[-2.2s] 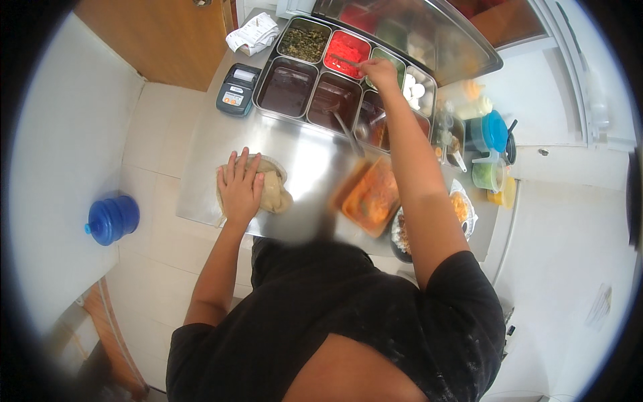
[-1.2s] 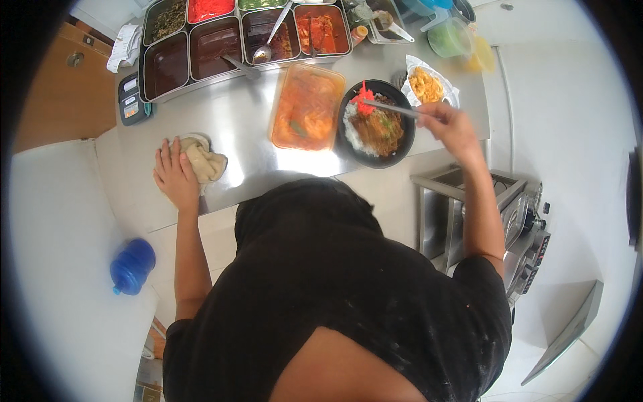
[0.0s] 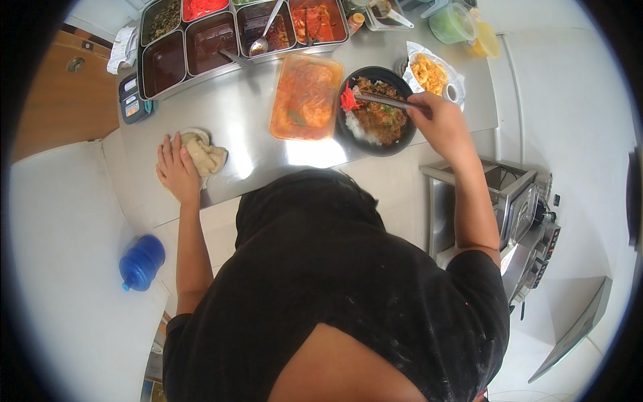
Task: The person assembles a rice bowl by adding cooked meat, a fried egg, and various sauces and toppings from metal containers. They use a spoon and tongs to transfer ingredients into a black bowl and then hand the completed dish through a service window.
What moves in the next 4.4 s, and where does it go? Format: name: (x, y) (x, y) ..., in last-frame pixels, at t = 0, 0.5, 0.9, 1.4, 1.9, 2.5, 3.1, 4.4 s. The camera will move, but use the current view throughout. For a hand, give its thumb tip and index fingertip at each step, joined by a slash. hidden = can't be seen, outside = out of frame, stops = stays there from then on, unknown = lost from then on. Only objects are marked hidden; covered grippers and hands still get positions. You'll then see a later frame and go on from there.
small metal tongs: (387, 100) (386, 102) (286, 12) hidden hidden hidden (211, 12) (211, 12)
portion of red pickled ginger: (349, 98) (349, 100) (349, 100) (349, 100) (349, 100) (349, 100) (356, 102) (246, 40)
black bowl of rice and sauced meat: (378, 111) (378, 111) (378, 111) (378, 111) (378, 111) (378, 111) (382, 115) (298, 35)
right hand: (412, 110)/(413, 100) (412, 119)/(411, 104) (312, 22)/(316, 13) (199, 13)/(205, 7) (137, 77)/(141, 63) (351, 182)/(341, 177) (388, 153)/(384, 149) (348, 96)/(343, 92)

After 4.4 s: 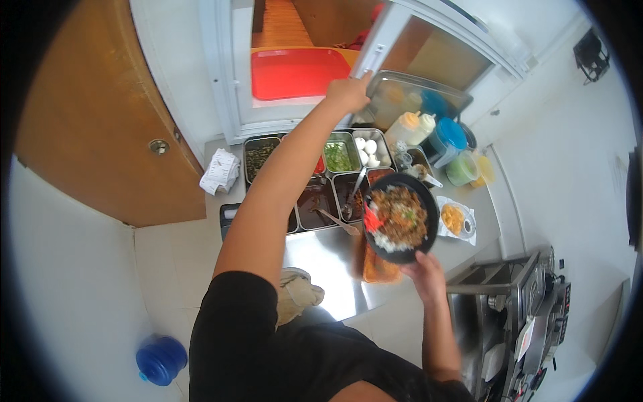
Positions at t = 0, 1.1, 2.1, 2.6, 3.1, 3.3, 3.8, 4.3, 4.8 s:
portion of red pickled ginger: (372, 219) (303, 53) stops
black bowl of rice and sauced meat: (400, 218) (323, 59) stops
paper-lined plate of fried rings with dip: (456, 220) (456, 220) (446, 217) (455, 222) (368, 179) (325, 138) (290, 93) (284, 91) (278, 81)
beige cloth: (296, 293) (290, 294) (279, 288) (283, 288) (288, 289) (290, 290) (289, 297) (291, 306) (291, 305)
left hand: (365, 99)/(366, 77) (291, 316)/(293, 304) (275, 307)/(275, 294) (280, 308)/(281, 296) (290, 309)/(292, 298) (293, 311)/(295, 300) (297, 321)/(299, 309) (300, 332)/(302, 317) (297, 332)/(300, 316)
right hand: (419, 253)/(412, 249) (324, 85)/(321, 83) (446, 230)/(442, 231) (463, 238)/(457, 239) (396, 181)/(391, 185) (353, 137)/(351, 143) (311, 91)/(308, 96) (301, 84)/(299, 92) (324, 92)/(323, 91)

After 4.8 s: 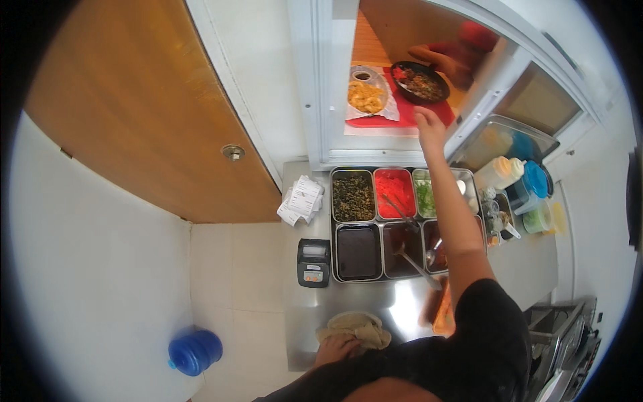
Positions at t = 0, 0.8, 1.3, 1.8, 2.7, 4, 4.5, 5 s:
white-framed sliding window pane: (527, 113) (509, 106) (416, 103) (406, 42) stops
large stainless steel lid: (504, 146) (494, 139) (438, 138) (508, 224) stops
beige cloth: (354, 332) (355, 328) (356, 323) (342, 336) (466, 339) (471, 371) (483, 373) (480, 313)
left hand: (353, 354)/(359, 341) (354, 348)/(360, 338) (353, 344)/(358, 334) (339, 327)/(343, 316) (463, 354)/(473, 329) (528, 367)/(528, 362) (512, 356)/(515, 349) (500, 291)/(506, 282)
right hand: (420, 113)/(418, 110) (439, 113)/(449, 98) (344, 107)/(354, 89) (341, 307)/(337, 290) (464, 342)/(465, 325) (471, 376)/(476, 364) (488, 374)/(492, 360) (475, 362)/(484, 352)

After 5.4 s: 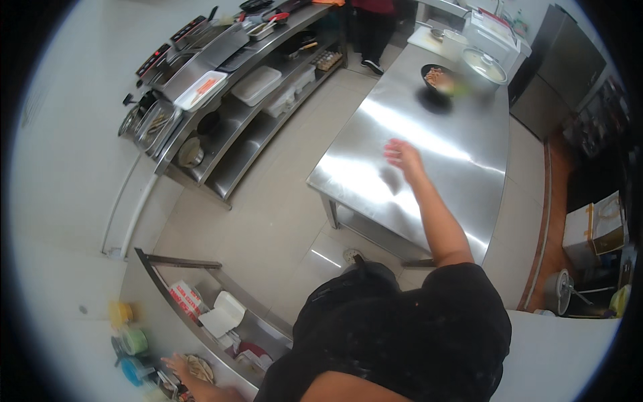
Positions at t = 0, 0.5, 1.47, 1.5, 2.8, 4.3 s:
black bowl of rice, meat and lettuce: (439, 80) (443, 85) (220, 216) (212, 232) outside outside
left hand: (173, 352)/(158, 354) (176, 369)/(157, 359) (224, 400)/outside (228, 400)/outside outside outside
right hand: (395, 146)/(390, 142) (439, 93)/(433, 95) (253, 203)/(251, 202) (238, 219)/(237, 218) outside (197, 400)/(197, 399)

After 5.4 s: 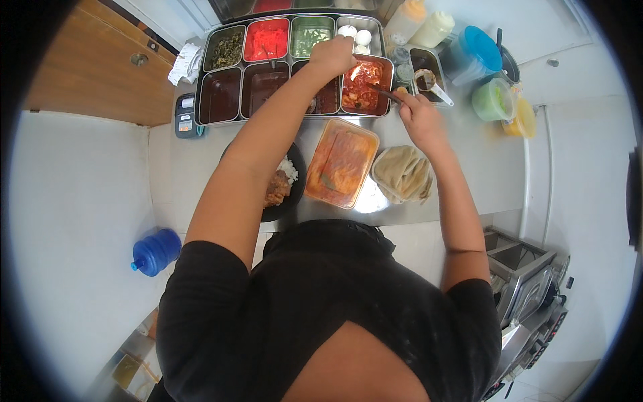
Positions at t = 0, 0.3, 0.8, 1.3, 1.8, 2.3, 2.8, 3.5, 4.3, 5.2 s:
steel kimchi pan: (366, 84) (369, 82) (367, 81) (279, 134) (260, 151) (262, 145) (263, 139) (264, 144) (249, 136) (260, 134)
small metal tongs with sauce stains: (387, 94) (373, 106) (362, 84) (301, 151) (282, 174) (291, 156) (282, 172) (281, 163) (300, 163) (300, 150)
portion of kimchi: (363, 88) (363, 88) (356, 94) (272, 152) (263, 165) (262, 158) (262, 156) (265, 155) (257, 146) (267, 150)
left hand: (351, 61)/(344, 50) (354, 57)/(359, 47) (341, 46)/(355, 36) (246, 104)/(258, 87) (229, 132)/(237, 116) (231, 125)/(238, 108) (232, 121)/(238, 105) (236, 128)/(245, 109) (226, 127)/(235, 107) (246, 144)/(251, 128)
right hand: (402, 106)/(397, 96) (393, 119)/(387, 109) (387, 118)/(377, 91) (341, 177)/(316, 158) (311, 193)/(293, 179) (318, 179)/(307, 163) (309, 189)/(295, 175) (308, 188)/(294, 172) (323, 184)/(312, 169) (325, 171)/(311, 159)

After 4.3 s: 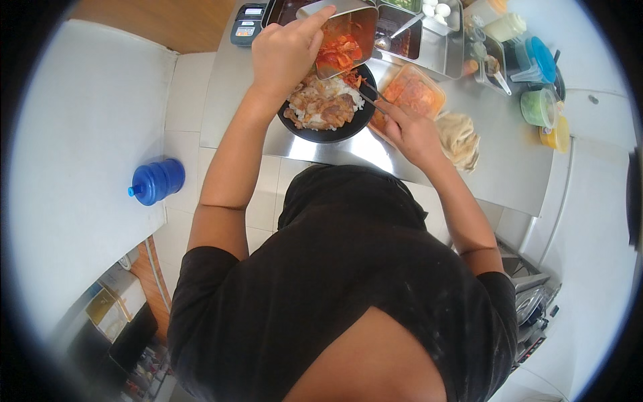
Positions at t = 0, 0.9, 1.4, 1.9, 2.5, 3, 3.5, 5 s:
steel kimchi pan: (344, 40) (353, 44) (356, 41) (356, 38) (360, 37) (353, 26) (348, 21) (360, 30)
small metal tongs with sauce stains: (370, 93) (375, 80) (383, 87) (382, 67) (369, 77) (378, 92) (375, 89) (374, 70)
portion of kimchi: (342, 56) (351, 64) (352, 64) (352, 61) (349, 71) (350, 78) stops
left hand: (314, 28)/(335, 10) (328, 52)/(348, 34) (330, 52)/(349, 33) (321, 39)/(342, 21) (328, 44)/(349, 25) (319, 30)/(341, 14) (307, 17)/outside (317, 17)/outside
right hand: (389, 121)/(380, 103) (394, 109)/(384, 92) (404, 119)/(392, 100) (399, 95)/(391, 78) (389, 97)/(378, 81) (400, 121)/(390, 103) (395, 115)/(385, 98) (400, 89)/(389, 74)

